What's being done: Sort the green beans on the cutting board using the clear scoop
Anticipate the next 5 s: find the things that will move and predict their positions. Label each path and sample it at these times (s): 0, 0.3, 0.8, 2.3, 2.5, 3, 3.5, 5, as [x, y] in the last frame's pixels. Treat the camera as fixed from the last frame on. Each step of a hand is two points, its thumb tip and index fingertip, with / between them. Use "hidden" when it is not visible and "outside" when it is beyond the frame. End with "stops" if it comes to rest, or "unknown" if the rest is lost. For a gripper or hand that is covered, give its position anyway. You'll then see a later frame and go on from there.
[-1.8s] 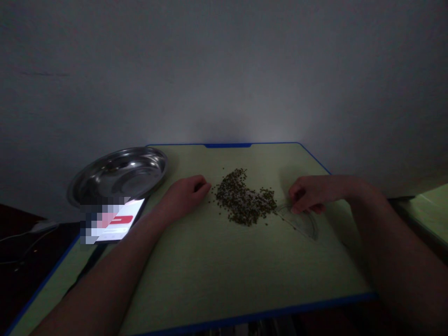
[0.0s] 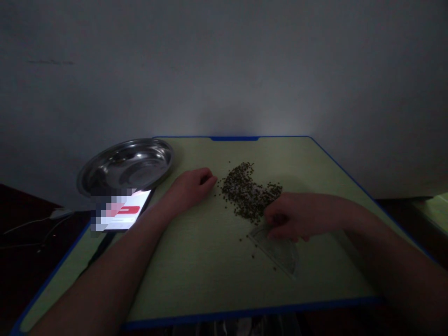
clear plastic protractor scoop: [275, 249] [282, 247] [284, 269] [250, 293] [251, 295] [258, 248] [265, 220] [236, 266]
right hand: [272, 239]/[284, 237] [276, 239]/[290, 236] [281, 255]/[292, 252] [247, 293]/[252, 283] [250, 293]/[255, 284] [252, 238]/[267, 238] [255, 211]/[269, 213] [228, 259]/[235, 255]

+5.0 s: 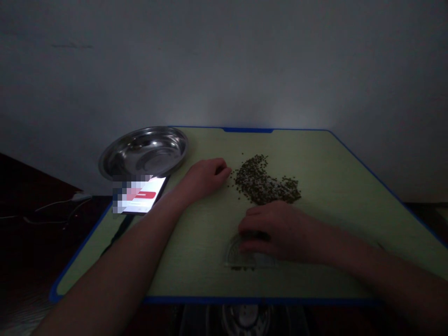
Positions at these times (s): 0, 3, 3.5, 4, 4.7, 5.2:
clear plastic protractor scoop: [249, 254] [306, 167] [303, 180] [307, 179] [319, 144] [296, 156]
left hand: [229, 170]/[224, 178] [280, 186]/[274, 190] [222, 164]/[225, 172] [218, 167]/[219, 174] stops
right hand: [241, 247]/[247, 244] [298, 156]/[310, 164] [292, 167]/[310, 175] [299, 168]/[315, 178] [324, 141]/[318, 144] [302, 154]/[296, 152]

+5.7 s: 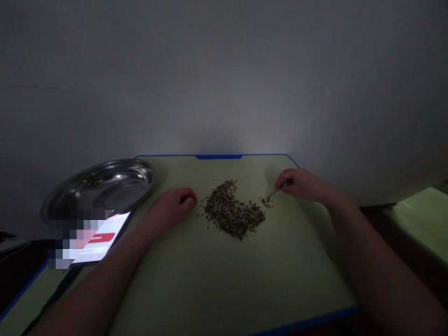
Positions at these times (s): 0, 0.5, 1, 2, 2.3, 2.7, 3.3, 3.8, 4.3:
clear plastic protractor scoop: [274, 191] [284, 188] [291, 199] [298, 214] [309, 237] [290, 258] [250, 270] [256, 259] [256, 272]
right hand: [285, 188]/[276, 190] [286, 186]/[286, 186] [287, 198]/[299, 200] [300, 213]/[305, 211] [306, 232]/[319, 234] [290, 252]/[306, 257] [248, 260]/[259, 260] [255, 251]/[264, 252] [253, 263]/[259, 264]

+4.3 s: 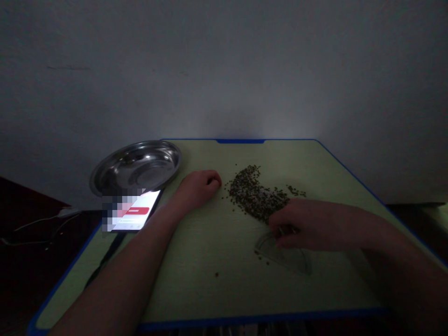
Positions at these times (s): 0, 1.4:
clear plastic protractor scoop: [283, 254] [239, 263]
right hand: [281, 245]/[287, 247] [237, 255]/[233, 252]

